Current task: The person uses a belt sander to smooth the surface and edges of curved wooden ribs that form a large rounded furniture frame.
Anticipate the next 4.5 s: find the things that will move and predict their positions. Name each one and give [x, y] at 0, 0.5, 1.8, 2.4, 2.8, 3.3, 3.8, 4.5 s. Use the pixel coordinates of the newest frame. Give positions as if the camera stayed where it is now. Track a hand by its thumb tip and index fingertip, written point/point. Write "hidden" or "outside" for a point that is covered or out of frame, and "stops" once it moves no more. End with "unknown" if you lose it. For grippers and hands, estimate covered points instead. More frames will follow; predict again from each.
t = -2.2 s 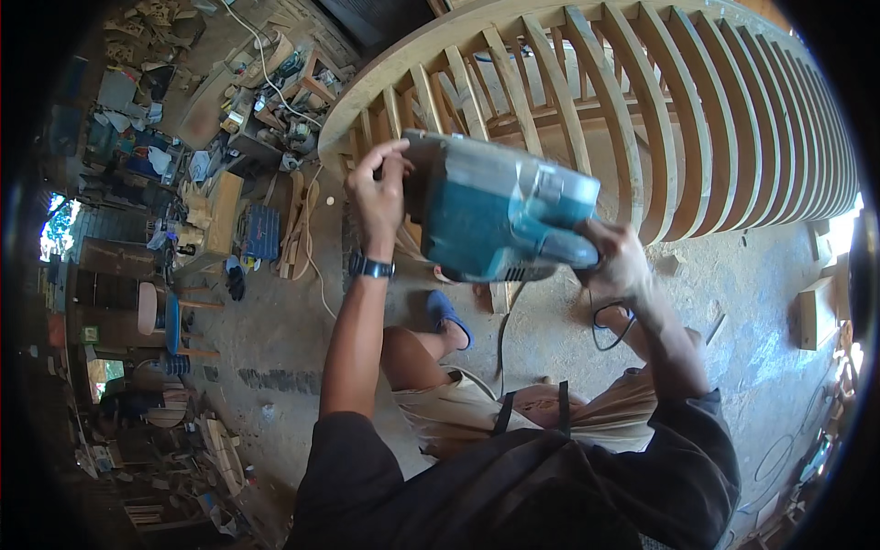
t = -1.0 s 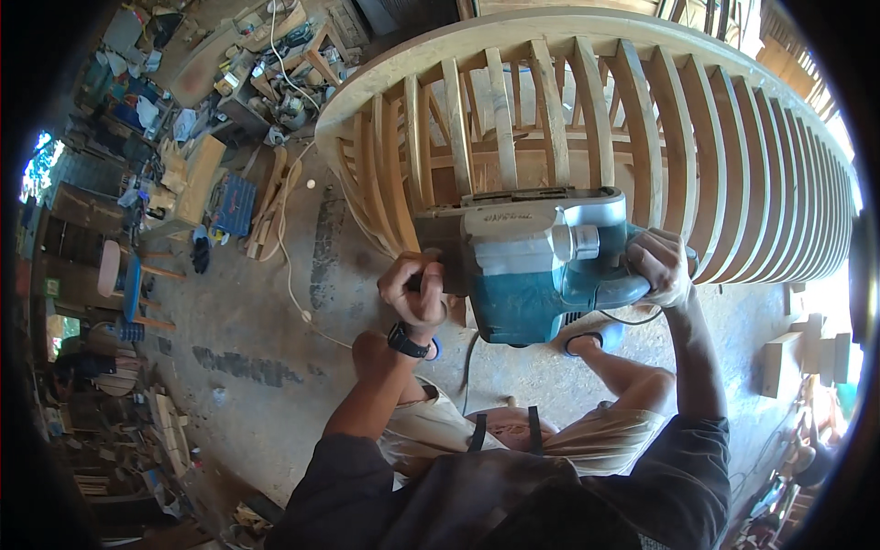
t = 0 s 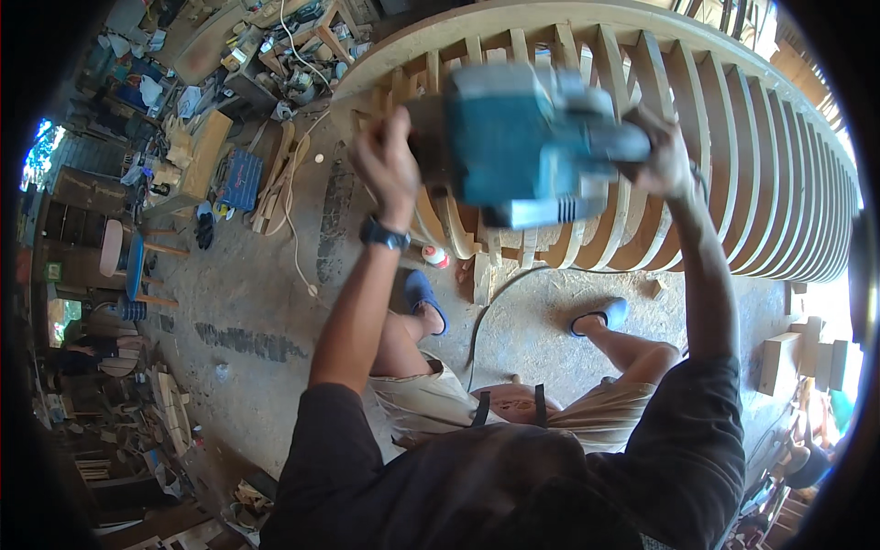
teal and silver belt sander: [520, 137] [538, 239] [542, 223] [479, 52] [493, 123] [498, 256] [496, 171] [499, 238]
left hand: [395, 111]/[405, 127] [432, 228]/[440, 235] [431, 225]/[440, 231] [361, 29]/[375, 41] [362, 94]/[381, 107] [399, 266]/[415, 267] [374, 146]/[393, 159] [392, 241]/[407, 241]
right hand: [613, 155]/[618, 128] [629, 261]/[637, 238] [641, 237]/[647, 214] [559, 43]/[560, 9] [596, 135]/[600, 105] [591, 268]/[599, 260] [605, 183]/[611, 164] [592, 253]/[605, 241]

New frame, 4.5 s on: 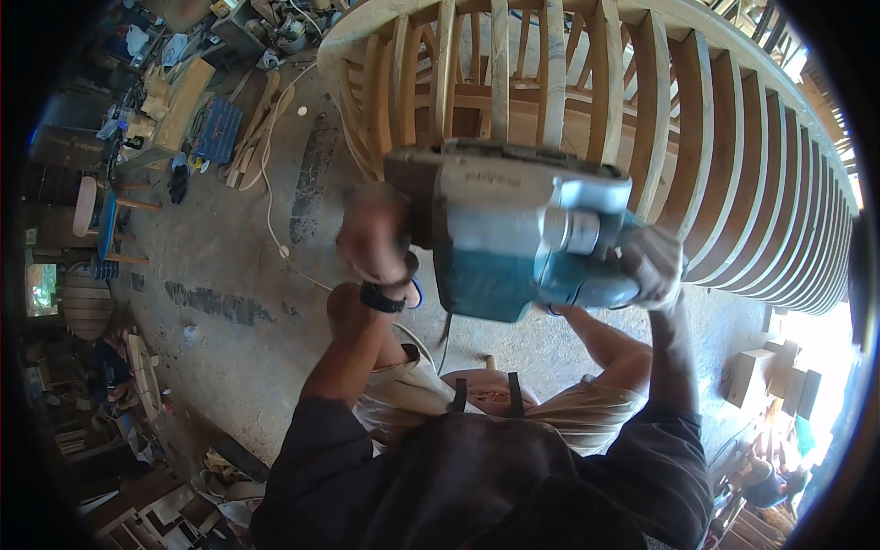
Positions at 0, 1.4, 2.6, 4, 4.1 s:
teal and silver belt sander: [506, 231] [538, 221] [508, 244] [527, 53] [528, 42]
left hand: [378, 221]/[394, 219] [466, 210]/[426, 185] [418, 225]/[395, 235] [393, 28]/[377, 34] [403, 20]/[383, 24]
right hand: [605, 262]/[622, 251] [628, 275]/[639, 255] [610, 281]/[623, 269] [625, 84]/[628, 41] [626, 71]/[626, 28]

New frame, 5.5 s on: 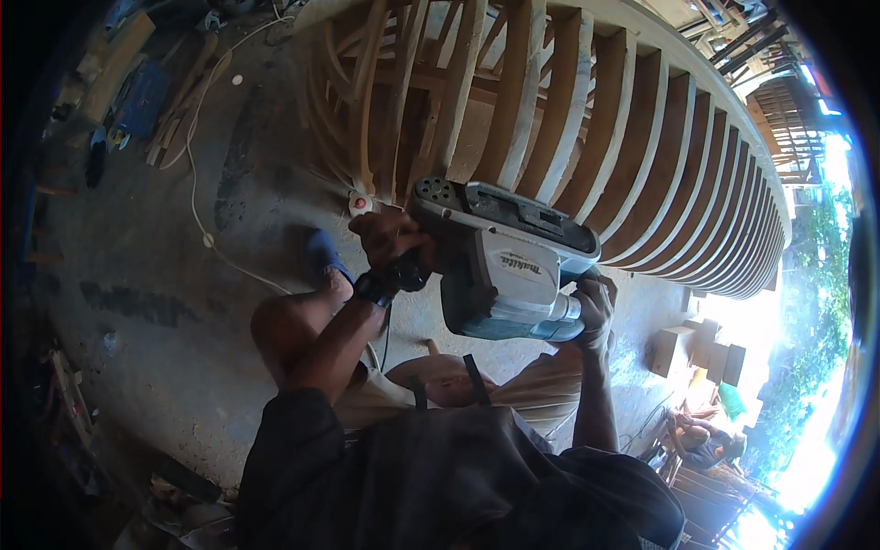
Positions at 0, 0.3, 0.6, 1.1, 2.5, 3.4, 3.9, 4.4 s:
teal and silver belt sander: [509, 264] [524, 206] [516, 240] [521, 199] [480, 271] [477, 270] [475, 270] [472, 266]
left hand: [434, 239]/[424, 240] [442, 165]/[427, 159] [440, 204]/[427, 200] [437, 156]/[421, 151] [410, 242]/[388, 231] [401, 239]/[379, 230] [399, 239]/[379, 226] [395, 234]/[377, 227]
right hand: [562, 305]/[575, 297] [590, 272]/[599, 252] [574, 294]/[586, 271] [599, 258]/[608, 237] [533, 310]/[539, 304] [536, 311]/[543, 304] [538, 310]/[540, 300] [542, 303]/[551, 291]

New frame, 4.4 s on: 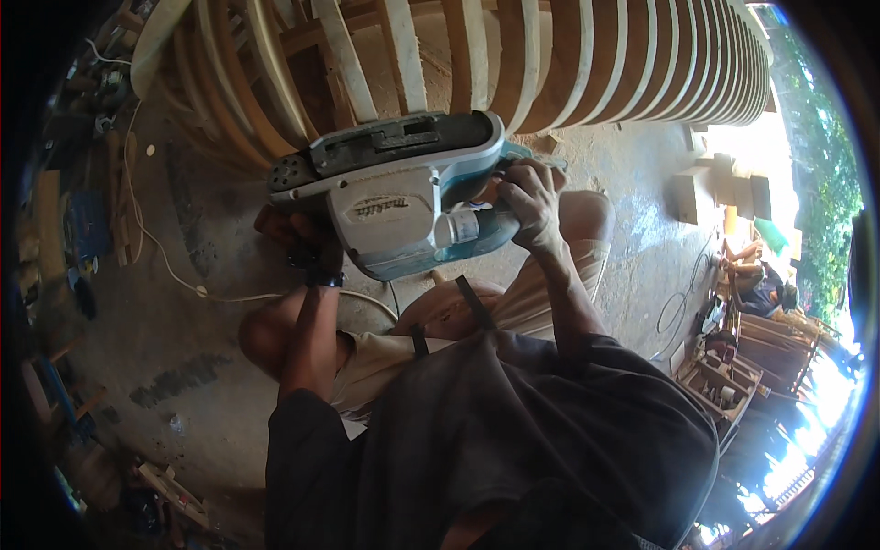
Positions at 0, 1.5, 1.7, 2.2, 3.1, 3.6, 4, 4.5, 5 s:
teal and silver belt sander: [392, 197] [421, 191] [418, 184] [395, 172] [385, 170] [406, 157] [388, 166] [416, 186] [387, 144]
left hand: [300, 209]/[289, 209] [327, 206]/[315, 210] [317, 198]/[306, 202] [283, 184]/[278, 192] [270, 185]/[270, 190] [279, 168]/[278, 176] [262, 175]/[259, 180] [317, 199]/[308, 206] [249, 148]/[251, 163]
right hand: [494, 198]/[497, 182] [504, 194]/[519, 180] [508, 186]/[524, 170] [500, 182]/[512, 165] [500, 174]/[510, 154] [512, 164]/[526, 143] [509, 159]/[515, 138] [500, 186]/[511, 180] [502, 143]/[521, 121]

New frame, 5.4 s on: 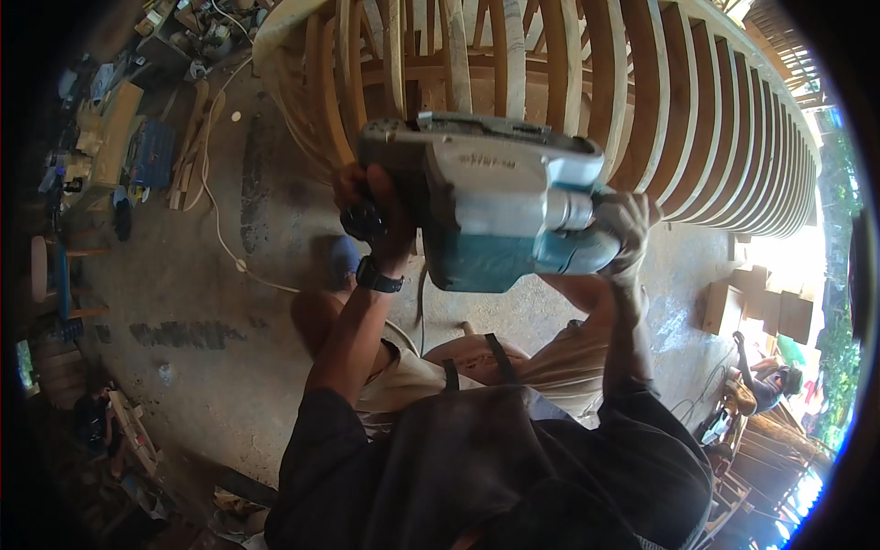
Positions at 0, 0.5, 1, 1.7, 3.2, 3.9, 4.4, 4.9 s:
teal and silver belt sander: [488, 203] [455, 4] [466, 132] [471, 175] [499, 193] [487, 223] [461, 252] [465, 250]
left hand: [377, 164]/[369, 178] outside [325, 98]/[325, 103] [347, 158]/[342, 161] [399, 198]/[389, 207] [382, 217]/[363, 209] [383, 254]/[389, 256] [380, 253]/[396, 257]
right hand: [576, 231]/[596, 212] [588, 13]/outside [597, 160]/[606, 127] [587, 207]/[601, 164] [598, 212]/[613, 198] [596, 243]/[595, 231] [552, 250]/[548, 254] [570, 247]/[563, 254]

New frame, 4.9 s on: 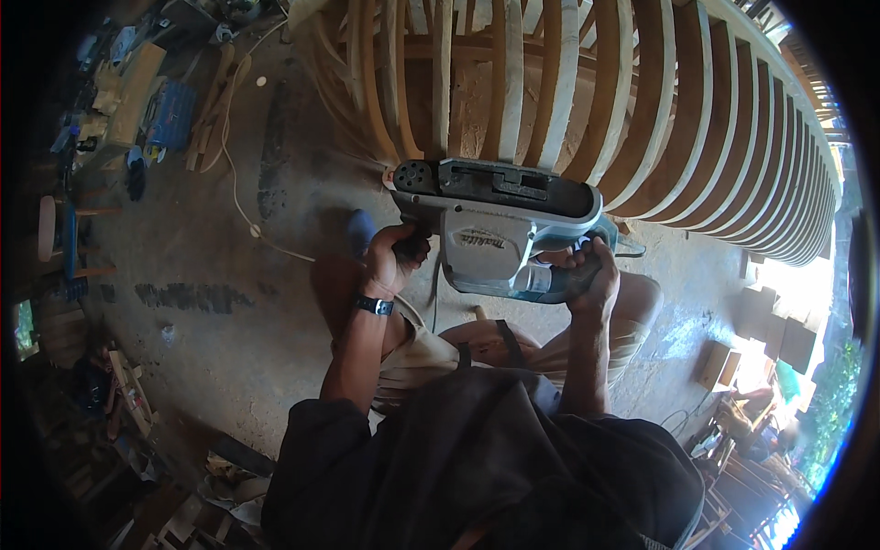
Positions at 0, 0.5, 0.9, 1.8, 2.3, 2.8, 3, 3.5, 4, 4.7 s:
teal and silver belt sander: [492, 231] [490, 233] [490, 238] [470, 235] [516, 155] [526, 94] [502, 130] [528, 64] [499, 148] [511, 2]
left hand: [404, 225]/[420, 231] [406, 227]/[420, 235] [419, 236]/[425, 241] [384, 223]/[395, 227] [328, 105]/[351, 102] [338, 48]/[346, 48] [330, 110]/[338, 106] [332, 15]/[349, 19] [332, 122]/[340, 119] outside
right hand: [597, 241]/[589, 246] [587, 244]/[580, 247] [572, 246]/[569, 247] [571, 239]/[565, 239] [642, 179]/[638, 176] [672, 134]/[663, 128] [649, 183]/[640, 175] [649, 114]/[664, 101] [604, 205]/[612, 185] [647, 68]/[655, 39]

